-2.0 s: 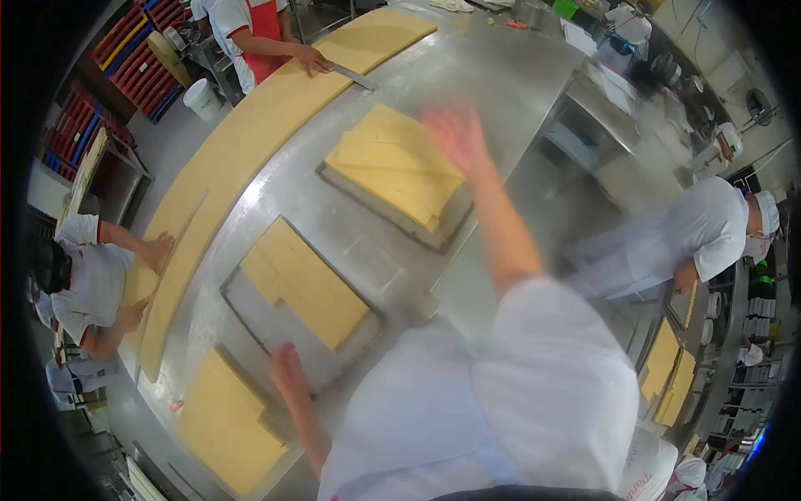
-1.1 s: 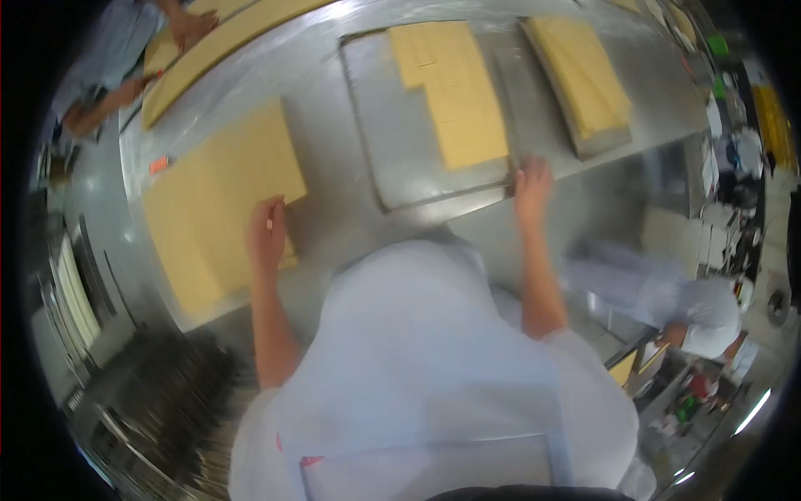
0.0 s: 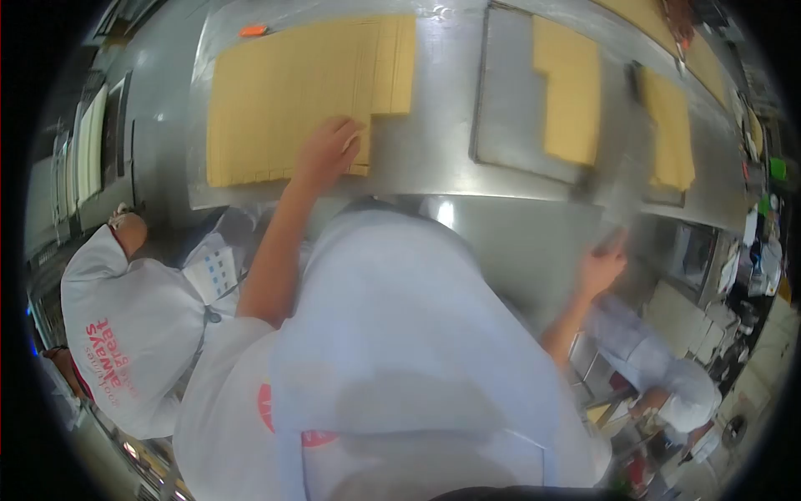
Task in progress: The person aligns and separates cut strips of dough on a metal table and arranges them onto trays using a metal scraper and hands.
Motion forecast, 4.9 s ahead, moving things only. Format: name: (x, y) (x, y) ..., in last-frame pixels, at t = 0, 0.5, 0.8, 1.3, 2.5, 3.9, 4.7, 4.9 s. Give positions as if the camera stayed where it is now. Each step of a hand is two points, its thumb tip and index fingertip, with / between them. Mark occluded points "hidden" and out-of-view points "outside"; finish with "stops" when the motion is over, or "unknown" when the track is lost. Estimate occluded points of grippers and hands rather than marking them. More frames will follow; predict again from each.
long metal scraper: (622, 188) (431, 186) (428, 171) (423, 132) (447, 147) (530, 183) (605, 231) (622, 195)
uneven dough strip: (403, 65) (403, 65) (403, 65) (409, 64) (444, 83) (544, 123) (529, 122) (532, 120)
left hand: (358, 141)/(359, 126) (407, 117)/(409, 82) (412, 116)/(412, 81) (411, 46)/(411, 15) (460, 48)/(461, 32) (509, 179)/(524, 143) (532, 85)/(524, 62) (530, 87)/(527, 70)
right hand: (586, 246)/(623, 230) (446, 305)/(465, 264) (420, 280)/(444, 243) (407, 224)/(432, 193) (420, 227)/(453, 199) (482, 272)/(519, 247) (550, 314)/(586, 300) (592, 264)/(621, 247)

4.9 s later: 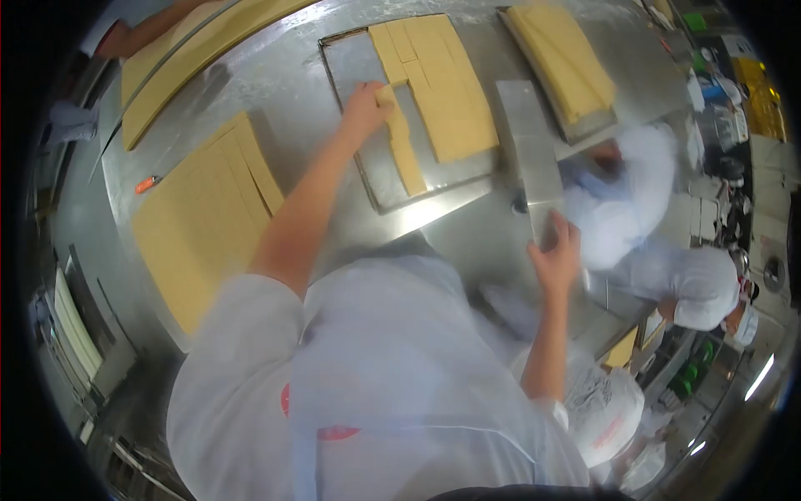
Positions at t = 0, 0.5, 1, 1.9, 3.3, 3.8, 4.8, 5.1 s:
long metal scraper: (531, 160) (514, 100) (506, 89) (506, 89) (506, 89) (506, 89) (506, 89) (519, 119)
uneven dough strip: (402, 140) (396, 153) (402, 162) (419, 175) (412, 174) (433, 166) (369, 207) (369, 207)
small square dough piece: (416, 185) (416, 185) (416, 185) (416, 185) (424, 188) (445, 183) (440, 190) (440, 190)
left hand: (389, 103)/(380, 86) (399, 108)/(376, 90) (395, 137)/(381, 118) (419, 146)/(412, 133) (422, 168)/(405, 149) (442, 169)/(425, 150) (373, 160)/(353, 140) (374, 160)/(359, 154)
right hand: (532, 244)/(555, 213) (517, 146)/(533, 121) (502, 126)/(507, 106) (497, 102)/(493, 88) (494, 105)/(493, 92) (496, 106)/(494, 93) (526, 182)/(538, 154) (532, 199)/(550, 162)

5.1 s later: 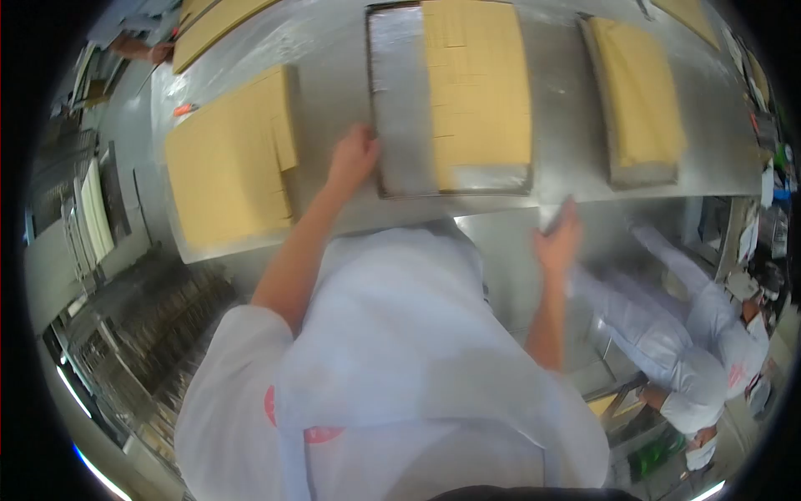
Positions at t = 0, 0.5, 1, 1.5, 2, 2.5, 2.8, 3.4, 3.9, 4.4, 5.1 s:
long metal scraper: (554, 140) (436, 212) (306, 249) (257, 229) (232, 215) (256, 224) (312, 235) (323, 184) (333, 288) (526, 222) (481, 195)
straight dough strip: (284, 119) (284, 119) (284, 119) (251, 155) (241, 151) (267, 174) (317, 181) (306, 138) (326, 91) (344, 104) (342, 86)
left hand: (378, 141)/(368, 130) (288, 158)/(278, 119) (277, 179)/(267, 146) (235, 188)/(227, 145) (214, 133)/(215, 107) (234, 151)/(236, 119) (293, 157)/(295, 120) (305, 205)/(291, 156) (322, 153)/(303, 110) (317, 52)/(291, 37) (326, 52)/(317, 39)
right hand: (539, 231)/(573, 200) (409, 300)/(434, 275) (315, 318)/(319, 297) (259, 295)/(258, 279) (225, 271)/(226, 255) (245, 286)/(252, 280) (295, 299)/(308, 294) (296, 261)/(316, 246) (367, 377)/(381, 369) (481, 325)/(514, 324) (466, 304)/(501, 288)

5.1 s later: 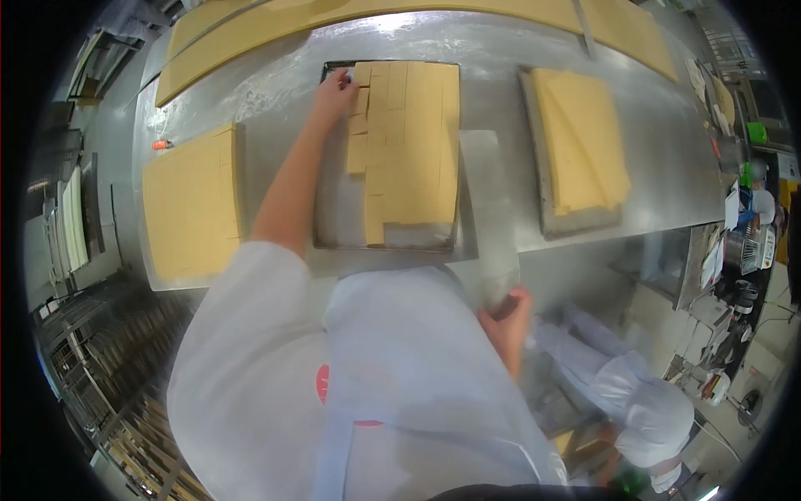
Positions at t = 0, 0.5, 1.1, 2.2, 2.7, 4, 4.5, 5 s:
long metal scraper: (491, 215) (481, 217) (464, 210) (460, 241) (489, 219) (473, 195) stops
small square dough piece: (374, 234) (374, 234) (374, 234) (374, 234) (374, 234) (356, 241) (358, 181) (360, 179)
left hand: (357, 84)/(348, 71) (367, 84)/(355, 68) (354, 164)/(349, 117) (321, 157)/(326, 130) (364, 244)/(361, 223) (348, 253)/(353, 226) (348, 196)/(350, 174) (354, 191)/(349, 170)
right hand: (480, 311)/(511, 293) (462, 315)/(495, 299) (458, 309)/(490, 289) (435, 328)/(467, 315) (476, 286)/(505, 265) (354, 238)/(363, 232) (372, 234)/(378, 219) (378, 233)/(377, 217)

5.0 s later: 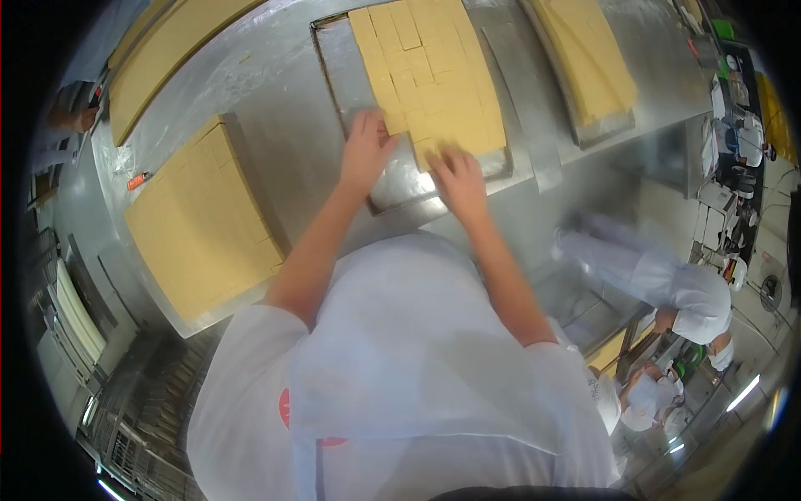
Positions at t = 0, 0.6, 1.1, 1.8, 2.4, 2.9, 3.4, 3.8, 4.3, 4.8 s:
long metal scraper: (527, 115) (524, 109) (531, 125) (351, 307) (303, 343) (298, 339) (294, 324) (271, 299) (262, 287) (255, 284)
left hand: (395, 136)/(384, 114) (355, 200)/(350, 180) (288, 289)/(273, 266) (264, 279)/(251, 251) (273, 274)/(280, 262) (270, 267)/(277, 259) (272, 273)/(277, 264) (273, 264)/(278, 257) (222, 160)/(231, 142) (205, 124)/(210, 103)
right hand: (434, 173)/(431, 156) (530, 173)/(549, 152) (538, 201)/(563, 170) (370, 379)/(380, 358) (339, 390)/(337, 372) (324, 382)/(326, 365) (321, 372)/(321, 354) (283, 333)/(286, 312) (267, 299)/(276, 281) (255, 289)/(271, 279)

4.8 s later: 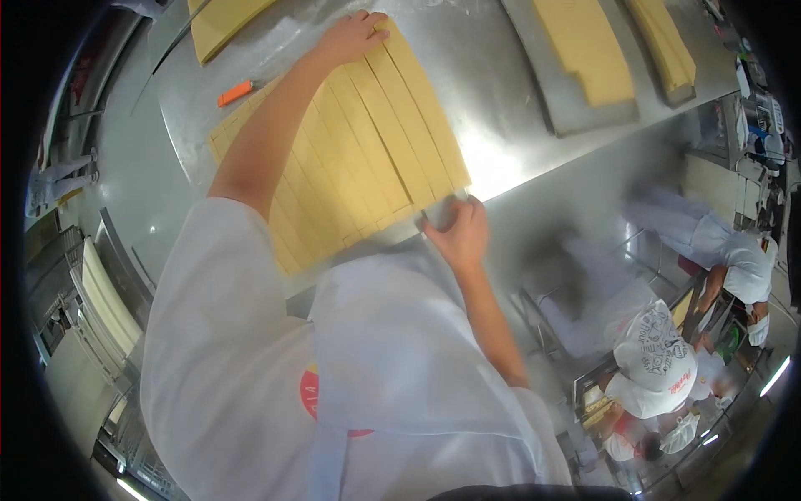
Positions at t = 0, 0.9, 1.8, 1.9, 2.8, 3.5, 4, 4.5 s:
long metal scraper: (441, 210) (533, 216) (638, 119) (634, 112) hidden (644, 156) (643, 212) (573, 222)
bunch of three long dough strips: (408, 119) (492, 139) (607, 53) (605, 47) (607, 30) (613, 38) (614, 64) (614, 64)
left hand: (382, 33)/(382, 17) (475, 54)/(437, 30) (605, 4)/outside (604, 1)/outside (641, 106)/(647, 91) (634, 107)/(644, 94) (635, 131)/(641, 98) (452, 195)/(435, 160)
right hand: (427, 222)/(456, 207) (526, 222)/(546, 205) (631, 120)/(647, 114) (627, 113)/(644, 108) (620, 111)/(639, 107) (651, 215)/(666, 207) (628, 274)/(642, 273) (591, 279)/(607, 267)

